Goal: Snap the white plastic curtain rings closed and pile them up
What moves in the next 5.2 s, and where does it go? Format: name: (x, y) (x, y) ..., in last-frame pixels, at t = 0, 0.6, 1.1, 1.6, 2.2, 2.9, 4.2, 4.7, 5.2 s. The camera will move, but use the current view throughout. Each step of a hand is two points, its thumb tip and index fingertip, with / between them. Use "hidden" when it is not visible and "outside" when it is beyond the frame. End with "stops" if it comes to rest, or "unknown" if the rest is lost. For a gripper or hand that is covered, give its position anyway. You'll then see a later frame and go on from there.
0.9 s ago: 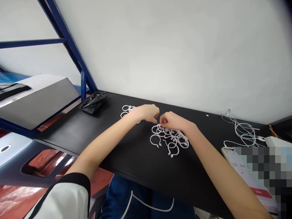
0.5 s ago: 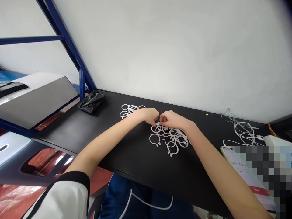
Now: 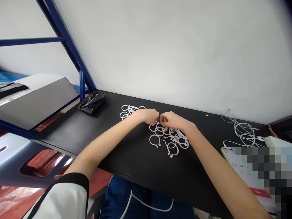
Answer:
white plastic curtain ring: (153, 127) (153, 122) (152, 116) (156, 114) (161, 111) (174, 105) (177, 120) stops
left hand: (155, 126)/(154, 123) (151, 119)/(154, 119) (151, 111)/(154, 113) (155, 109)/(156, 113) (162, 106)/(164, 110) (186, 120)/(187, 97) (187, 120)/(179, 114) (187, 118)/(180, 114) (182, 115)/(177, 114)
right hand: (159, 125)/(160, 123) (164, 121)/(163, 121) (161, 119)/(160, 115) (163, 114)/(161, 112) (167, 112)/(168, 112) (182, 105)/(184, 108) (186, 114)/(194, 118) (185, 117)/(186, 118) (185, 116)/(189, 120)

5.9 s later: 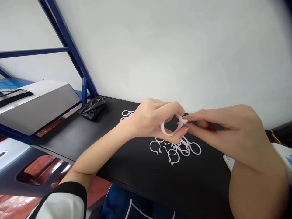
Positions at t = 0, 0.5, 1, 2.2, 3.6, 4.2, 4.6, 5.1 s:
white plastic curtain ring: (172, 125) (171, 123) (171, 122) (172, 128) (171, 127) (171, 118) (175, 117) (175, 118)
left hand: (183, 127)/(176, 121) (186, 128)/(178, 120) (184, 128)/(178, 119) (189, 135)/(176, 122) (188, 131)/(175, 122) (190, 127)/(181, 122) (193, 132)/(192, 120) (190, 133)/(191, 122)
right hand: (184, 124)/(188, 129) (186, 123)/(191, 131) (187, 123)/(195, 135) (190, 125)/(193, 127) (194, 124)/(198, 128) (193, 120)/(199, 129) (195, 118)/(202, 123) (195, 121)/(201, 123)

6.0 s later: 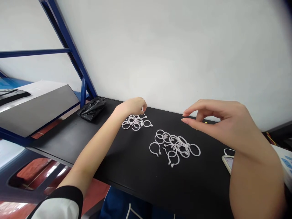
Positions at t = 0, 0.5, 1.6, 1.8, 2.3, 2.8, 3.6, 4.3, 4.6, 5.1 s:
white plastic curtain ring: (160, 134) (160, 134) (163, 129) (166, 127) (168, 124) (173, 128) (179, 130) (178, 129) (179, 129) (181, 128)
left hand: (142, 112)/(143, 113) (142, 117)/(142, 117) (147, 122)/(145, 121) (152, 121)/(149, 119) (165, 121)/(163, 120) (172, 122)/(167, 124) (176, 119)/(171, 122) (172, 116)/(170, 120) (173, 115)/(171, 120) (176, 116)/(171, 120)
right hand: (186, 120)/(187, 117) (182, 121)/(183, 119) (165, 128)/(163, 127) (166, 125)/(166, 124) (168, 121)/(169, 120) (171, 125)/(172, 125) (177, 129)/(177, 128) (185, 140)/(169, 117) (184, 138)/(170, 117) (187, 140)/(173, 117)

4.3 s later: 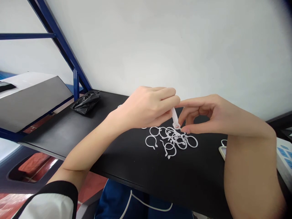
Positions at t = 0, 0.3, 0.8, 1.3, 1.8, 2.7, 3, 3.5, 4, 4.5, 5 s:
white plastic curtain ring: (175, 118) (176, 118) (178, 117) (180, 113) (173, 113) (171, 122) stops
left hand: (169, 104)/(167, 109) (169, 103)/(167, 109) (172, 104)/(167, 109) (177, 113)/(174, 106) (190, 125)/(171, 108) (178, 119)/(173, 118) (178, 117)/(173, 118) (179, 117)/(173, 118) stops
right hand: (183, 131)/(166, 106) (181, 128)/(166, 105) (184, 130)/(169, 105) (185, 126)/(173, 105) (183, 122)/(180, 97) (170, 137)/(184, 142) (176, 146)/(189, 145) (180, 142)/(187, 138) (185, 133)/(182, 129) (186, 127)/(188, 133) (185, 128)/(193, 136)

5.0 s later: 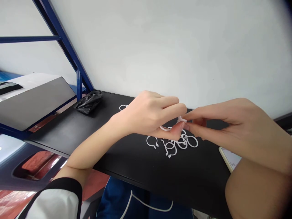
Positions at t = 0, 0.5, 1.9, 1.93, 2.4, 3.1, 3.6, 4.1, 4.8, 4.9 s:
white plastic curtain ring: (172, 123) (172, 124) (172, 124) (172, 124) (168, 111) (145, 111) hidden hidden hidden hidden
white plastic curtain ring: (152, 141) (152, 141) (152, 141) (152, 141) (152, 141) (152, 141) (151, 142) (149, 135) hidden hidden
left hand: (179, 119)/(173, 119) (184, 122)/(174, 119) (183, 122)/(177, 119) (184, 122)/(177, 119) (178, 113)/(169, 110) (151, 113)/(145, 111) (148, 113)/(144, 111) (157, 102)/(157, 101) (187, 117)/(177, 107) (185, 116)/(176, 108)
right hand: (184, 127)/(192, 134) (183, 128)/(188, 134) (183, 128)/(187, 132) (183, 128)/(186, 132) (178, 121)/(177, 120) (163, 118)/(163, 115) (152, 134)/(152, 133) (153, 131)/(156, 132) (171, 109)/(179, 113) (172, 109)/(179, 113)

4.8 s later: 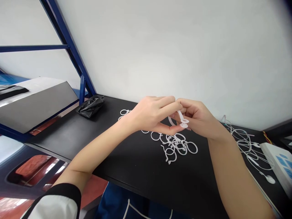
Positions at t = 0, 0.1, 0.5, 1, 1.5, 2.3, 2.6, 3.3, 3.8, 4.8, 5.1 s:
white plastic curtain ring: (177, 119) (176, 119) (172, 121) (177, 121) (175, 122) (176, 127) (180, 124) (182, 127) (176, 120) (172, 118) (171, 116)
left hand: (185, 124)/(176, 114) (183, 123)/(175, 115) (176, 120)/(172, 119) (181, 123)/(166, 122) (178, 122)/(161, 124) (181, 126)/(168, 124) (184, 124)/(169, 123) (186, 123)/(175, 120) (183, 120)/(167, 118) (186, 129)/(170, 122) (179, 130)/(176, 109)
right hand: (171, 116)/(178, 120) (171, 116)/(178, 120) (169, 117)/(174, 120) (173, 124)/(175, 127) (173, 127)/(170, 127) (174, 126)/(178, 128) (175, 125)/(178, 126) (178, 117)/(181, 120) (184, 123)/(185, 116) (179, 121)/(181, 121) (183, 121)/(186, 119)

